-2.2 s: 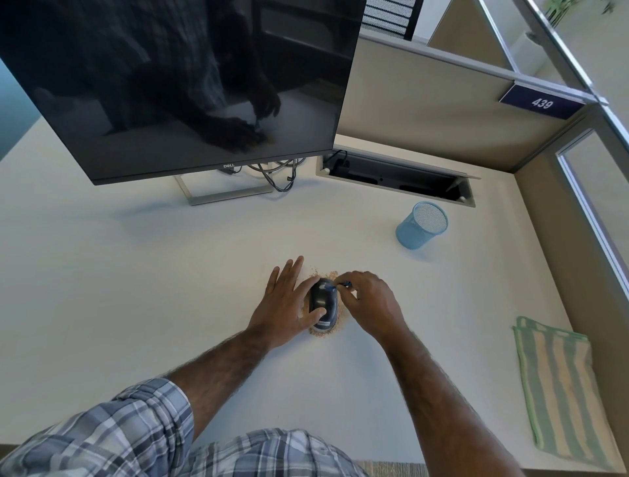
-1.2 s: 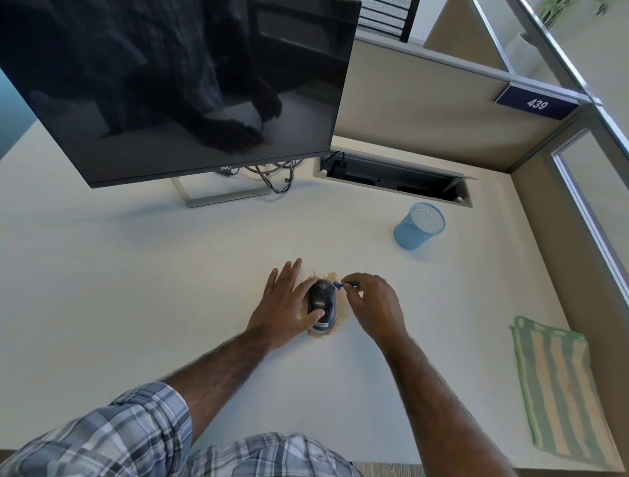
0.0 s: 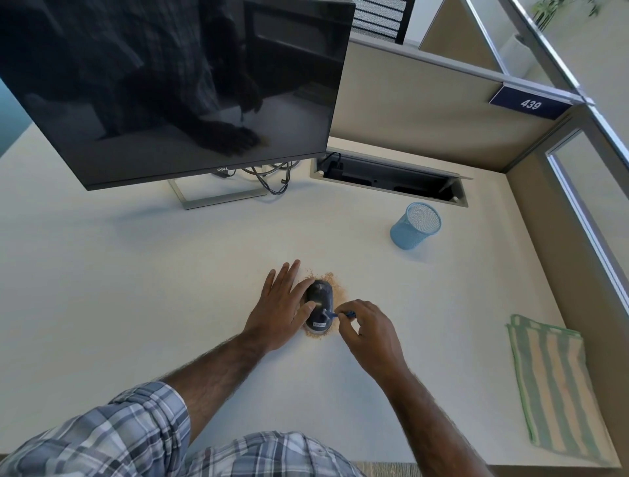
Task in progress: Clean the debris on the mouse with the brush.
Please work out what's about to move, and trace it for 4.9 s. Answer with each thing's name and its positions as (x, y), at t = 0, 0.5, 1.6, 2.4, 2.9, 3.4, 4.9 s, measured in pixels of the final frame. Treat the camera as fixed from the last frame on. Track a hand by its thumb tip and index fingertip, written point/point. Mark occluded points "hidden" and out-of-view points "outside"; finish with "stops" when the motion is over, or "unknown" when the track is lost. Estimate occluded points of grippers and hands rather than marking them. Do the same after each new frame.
small blue brush: (341, 315) (338, 326) (349, 302) (344, 281) (339, 275) (333, 272) (346, 283)
left hand: (311, 299)/(309, 277) (311, 299)/(309, 277) (319, 312)/(310, 277) stops
right hand: (342, 316)/(336, 312) (341, 327)/(334, 322) (347, 306)/(341, 302) (346, 281)/(338, 277) (342, 274)/(334, 275) (334, 274)/(328, 274) (349, 282)/(343, 287)

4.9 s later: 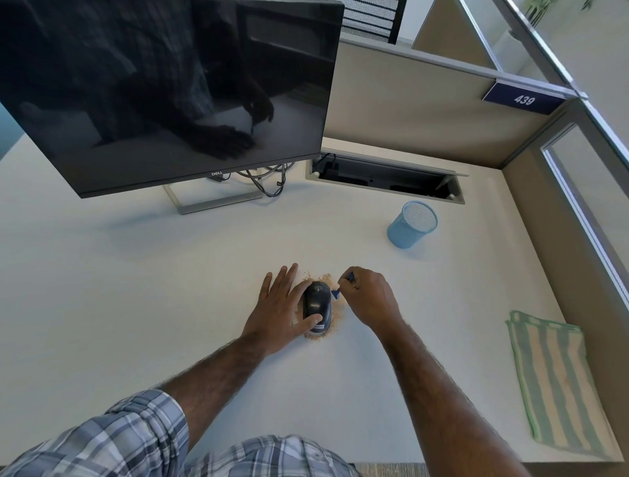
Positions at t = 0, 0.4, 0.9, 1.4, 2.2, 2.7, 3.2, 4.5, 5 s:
small blue brush: (343, 284) (345, 275) (345, 283) (347, 309) (326, 343) (343, 324) (320, 306) (338, 304) (326, 320)
left hand: (318, 315)/(307, 280) (317, 315)/(307, 280) (317, 316)/(307, 280) (317, 315)/(307, 280) (311, 305)/(307, 278) (318, 315)/(307, 278) (320, 333)/(310, 280) stops
right hand: (347, 283)/(340, 289) (349, 273)/(343, 275) (348, 280)/(343, 286) (352, 305)/(349, 312) (327, 342)/(322, 342) (343, 328)/(338, 322) (321, 306)/(323, 316) (335, 310)/(332, 314) (331, 331)/(330, 331)

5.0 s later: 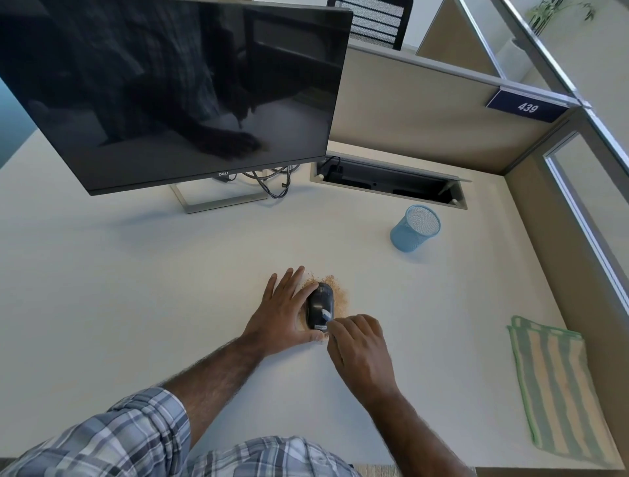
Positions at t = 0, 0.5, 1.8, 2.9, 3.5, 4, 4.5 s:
small blue brush: (329, 321) (335, 312) (336, 298) (335, 283) stops
left hand: (324, 333)/(313, 281) (324, 333)/(313, 281) (323, 320)/(306, 283) stops
right hand: (334, 331)/(333, 332) (338, 322)/(335, 317) (337, 297)/(330, 296) (332, 278)/(326, 281) (334, 280)/(327, 284) (335, 282)/(329, 286) (341, 283)/(335, 287)

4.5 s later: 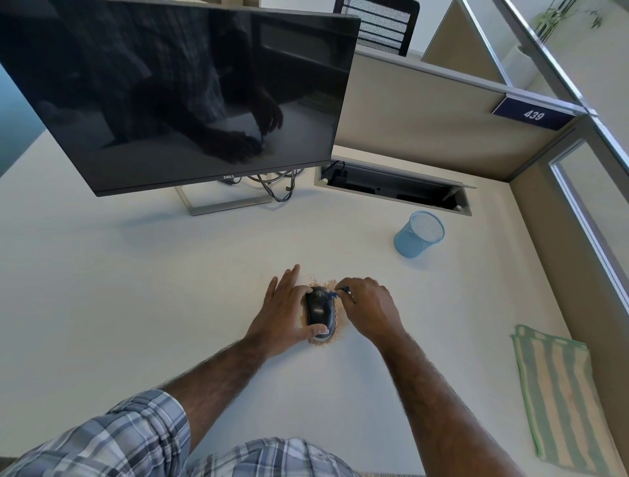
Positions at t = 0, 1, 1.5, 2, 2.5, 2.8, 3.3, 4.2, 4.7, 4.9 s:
small blue brush: (341, 291) (323, 280) (324, 279) (337, 280) (339, 282) (342, 279) (344, 286) (348, 306) (348, 320) (349, 323)
left hand: (324, 326)/(308, 290) (326, 325)/(303, 276) (326, 326)/(302, 276) (326, 326)/(302, 277) (326, 326)/(313, 282) stops
right hand: (343, 288)/(337, 292) (327, 276)/(323, 285) (329, 276)/(324, 284) (340, 276)/(336, 281) (341, 277)/(336, 282) (342, 277)/(337, 280) (347, 280)/(342, 284) (350, 303)/(344, 305) (348, 322)/(344, 323) (349, 324)/(344, 325)

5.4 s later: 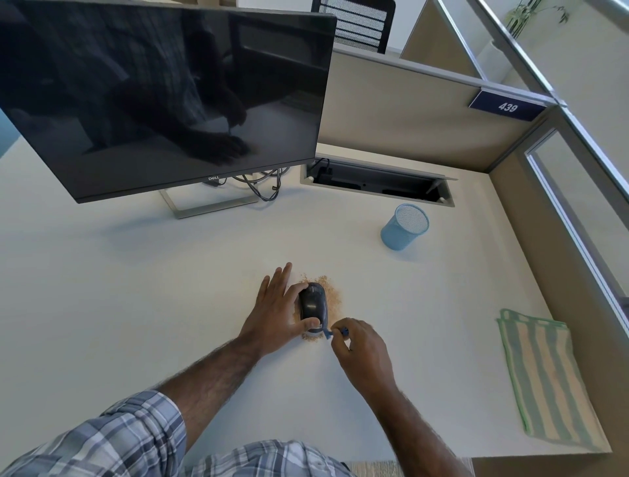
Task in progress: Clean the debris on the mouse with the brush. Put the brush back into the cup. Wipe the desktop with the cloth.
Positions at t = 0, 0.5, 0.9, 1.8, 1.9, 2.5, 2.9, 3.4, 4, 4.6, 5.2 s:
small blue brush: (336, 332) (321, 333) (311, 336) (353, 321) (363, 314) (435, 274) (443, 224) (416, 216) (404, 221) (408, 217) (408, 217)
left hand: (316, 315)/(304, 283) (308, 305)/(303, 283) (308, 305)/(303, 283) (314, 302)/(307, 272) (326, 297)/(319, 265) (397, 278)/(378, 245) (405, 263)/(381, 233) (403, 265)/(378, 237) (404, 264)/(379, 237) (405, 263)/(378, 238) (414, 280)/(381, 254)
right hand: (337, 331)/(331, 331) (325, 341)/(322, 341) (314, 346)/(314, 351) (355, 323)/(351, 320) (364, 318)/(360, 315) (440, 275)/(439, 275) (448, 223)/(447, 223) (422, 212)/(422, 215) (408, 220)/(410, 218) (445, 218)/(444, 215) (507, 348)/(533, 339)

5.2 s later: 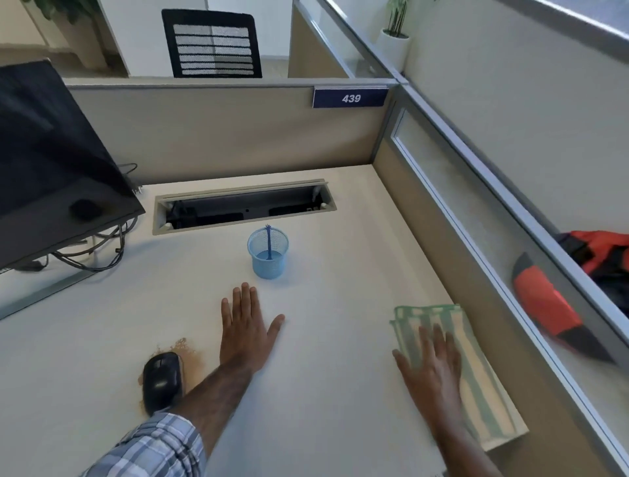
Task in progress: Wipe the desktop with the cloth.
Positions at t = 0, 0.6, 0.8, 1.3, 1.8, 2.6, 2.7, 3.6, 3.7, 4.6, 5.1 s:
black computer mouse: (162, 383) (162, 383) (162, 383) (162, 383) (162, 383) (162, 383) (162, 383) (164, 384) (164, 384) (77, 387) (51, 390)
green and beige striped cloth: (454, 372) (466, 378) (447, 383) (441, 384) (442, 379) (350, 361) (326, 362) (282, 361) (282, 362) (188, 364) (140, 401)
left hand: (280, 314)/(251, 290) (349, 355)/(341, 319) (388, 370)/(393, 334) (388, 367)/(397, 335) (348, 362)/(342, 326) (188, 416)/(138, 350) (180, 431)/(134, 354) (177, 425)/(151, 348) (177, 423)/(153, 350) (95, 420)/(48, 365) (68, 425)/(19, 367)
right hand: (398, 355)/(426, 334) (433, 372)/(435, 348) (414, 377)/(420, 352) (394, 382)/(415, 342) (418, 371)/(420, 340) (328, 357)/(331, 324) (309, 359)/(312, 324) (271, 359)/(276, 323) (272, 358)/(276, 323) (175, 362)/(168, 332) (130, 396)/(127, 368)

